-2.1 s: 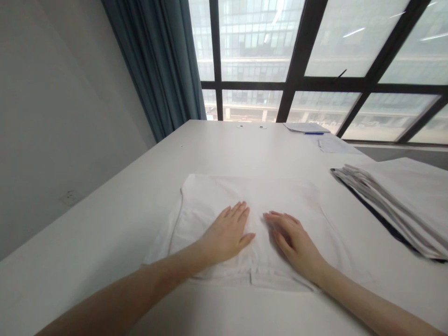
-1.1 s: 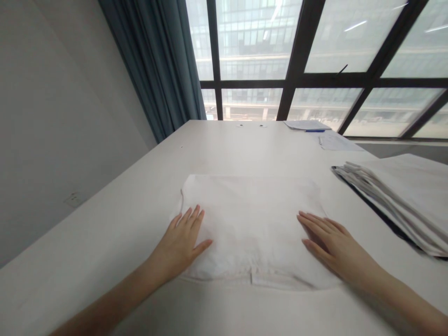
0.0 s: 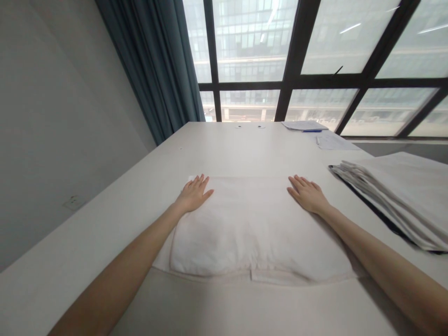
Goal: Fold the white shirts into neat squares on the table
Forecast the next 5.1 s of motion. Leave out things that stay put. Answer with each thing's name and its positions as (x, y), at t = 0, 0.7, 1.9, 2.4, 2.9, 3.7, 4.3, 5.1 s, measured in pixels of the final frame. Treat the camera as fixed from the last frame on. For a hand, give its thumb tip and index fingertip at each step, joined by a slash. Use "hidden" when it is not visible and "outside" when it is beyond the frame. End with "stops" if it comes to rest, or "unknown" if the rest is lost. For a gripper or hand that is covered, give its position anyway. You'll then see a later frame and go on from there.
white shirt: (253, 224) (256, 232) (269, 225) (280, 222) (280, 222) (246, 220) (255, 201) (256, 202)
left hand: (212, 190)/(207, 178) (203, 193)/(198, 182) (203, 196)/(207, 189) (215, 206)/(220, 195) (217, 205)/(223, 195) (204, 183)/(205, 175) (210, 190)/(213, 188) (212, 194)/(211, 193)
right hand: (289, 188)/(289, 179) (307, 190)/(304, 180) (323, 193)/(330, 197) (339, 180)/(344, 183) unknown

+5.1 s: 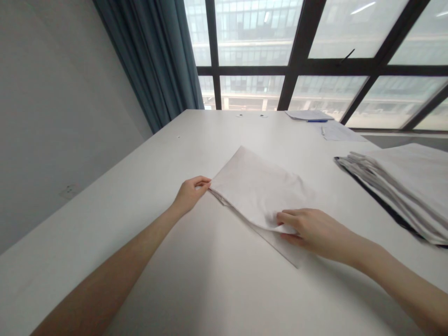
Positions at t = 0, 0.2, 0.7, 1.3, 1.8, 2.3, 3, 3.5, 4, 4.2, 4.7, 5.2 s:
white shirt: (259, 193) (259, 194) (260, 188) (258, 186) (258, 186) (259, 184) (261, 185) (261, 190) (255, 192) stops
left hand: (212, 184)/(211, 184) (211, 184)/(211, 184) (212, 194)/(211, 197) (215, 190)/(214, 197) (224, 203)/(219, 180) (218, 199)/(226, 186) (212, 200)/(233, 198) (214, 207)/(233, 209) (242, 226)/(256, 212) (242, 224)/(255, 212) (242, 213)/(238, 216) (241, 214)/(247, 216)
right hand: (284, 234)/(279, 232) (289, 247)/(298, 254) (293, 235)/(303, 239) (285, 201)/(279, 196) (291, 197)/(284, 197) (278, 219)/(268, 209) (288, 205)/(278, 208) (302, 188)/(297, 182) (300, 189)/(296, 181) (301, 189)/(298, 181) stops

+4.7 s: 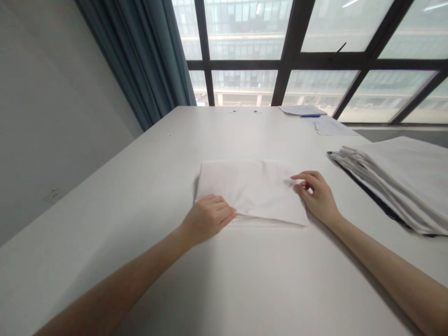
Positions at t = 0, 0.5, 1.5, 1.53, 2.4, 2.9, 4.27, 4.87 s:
white shirt: (249, 190) (249, 191) (249, 191) (249, 191) (249, 190) (249, 201) stops
left hand: (236, 213)/(231, 216) (234, 214)/(241, 216) (235, 226)/(252, 220) (235, 227)/(252, 221) (237, 225)/(248, 202) (235, 248)/(250, 223) (194, 168)/(199, 168) (224, 174)/(227, 164)
right hand: (297, 184)/(291, 180) (298, 185)/(291, 181) (293, 188)/(290, 181) (293, 187)/(290, 180) (273, 209)/(260, 196) (278, 219)/(265, 199) (221, 232)/(202, 226) (223, 233)/(204, 227)

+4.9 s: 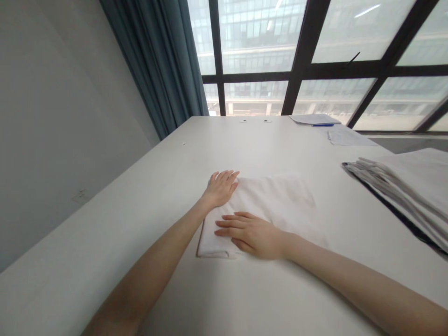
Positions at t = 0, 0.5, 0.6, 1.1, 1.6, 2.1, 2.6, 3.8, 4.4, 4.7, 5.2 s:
white shirt: (259, 211) (259, 215) (260, 223) (261, 229) (261, 229) (261, 230) (263, 231) (253, 242) stops
left hand: (235, 183)/(237, 173) (237, 187)/(236, 174) (239, 191)/(238, 177) (224, 182)/(224, 181) (224, 176)/(221, 180) (230, 186)/(232, 180) (228, 176)/(232, 178) (238, 189)/(232, 192) (244, 195)/(234, 192) (240, 192)/(232, 192) (237, 190)/(238, 189)
right hand: (234, 242)/(215, 235) (270, 181)/(270, 177) (270, 184)/(271, 180) (256, 193)/(260, 187) (260, 187)/(259, 182) (257, 192)/(257, 187) (259, 192)/(257, 186) (259, 191)/(266, 191) (257, 191)/(268, 193) (260, 189)/(270, 194) (257, 201)/(245, 196)

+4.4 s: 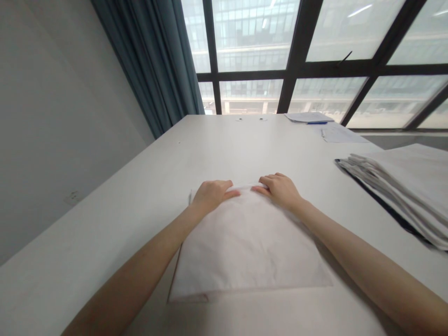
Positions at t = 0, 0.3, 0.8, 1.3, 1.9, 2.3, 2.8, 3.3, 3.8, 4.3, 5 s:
white shirt: (247, 241) (249, 240) (250, 240) (250, 237) (255, 227) (260, 225) (259, 229) (260, 225) (260, 225) (261, 226) (263, 227)
left hand: (239, 192)/(230, 190) (235, 190)/(227, 190) (232, 188)/(233, 187) (221, 197)/(220, 181) (208, 190)/(213, 181) (206, 187)/(214, 182) (208, 187)/(214, 186) (205, 187)/(213, 186) (222, 197)/(225, 182) (224, 200)/(225, 183) (219, 193)/(222, 185)
right hand: (252, 188)/(263, 190) (255, 186)/(265, 191) (252, 198)/(240, 193) (254, 203)/(246, 189) (270, 193)/(269, 177) (275, 190)/(273, 177) (259, 219)/(247, 200) (243, 264)/(223, 253) (244, 281)/(225, 253) (243, 279)/(239, 275) (242, 281)/(245, 282)

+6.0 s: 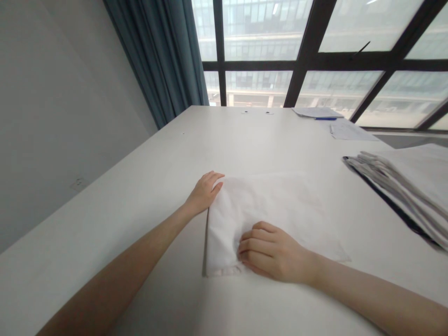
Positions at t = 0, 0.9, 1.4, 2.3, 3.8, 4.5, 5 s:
white shirt: (267, 218) (267, 219) (267, 219) (267, 219) (251, 249) (253, 256) (256, 259)
left hand: (221, 183)/(225, 178) (221, 183)/(225, 177) (221, 183)/(225, 177) (221, 183)/(225, 177) (236, 193)/(231, 189) (253, 200)/(239, 199) (236, 200)/(227, 201)
right hand: (244, 262)/(243, 263) (241, 274)/(236, 262) (243, 268)/(236, 270) (240, 279)/(235, 276) (271, 196)/(279, 194) (263, 203)/(270, 202) (264, 200)/(270, 198)

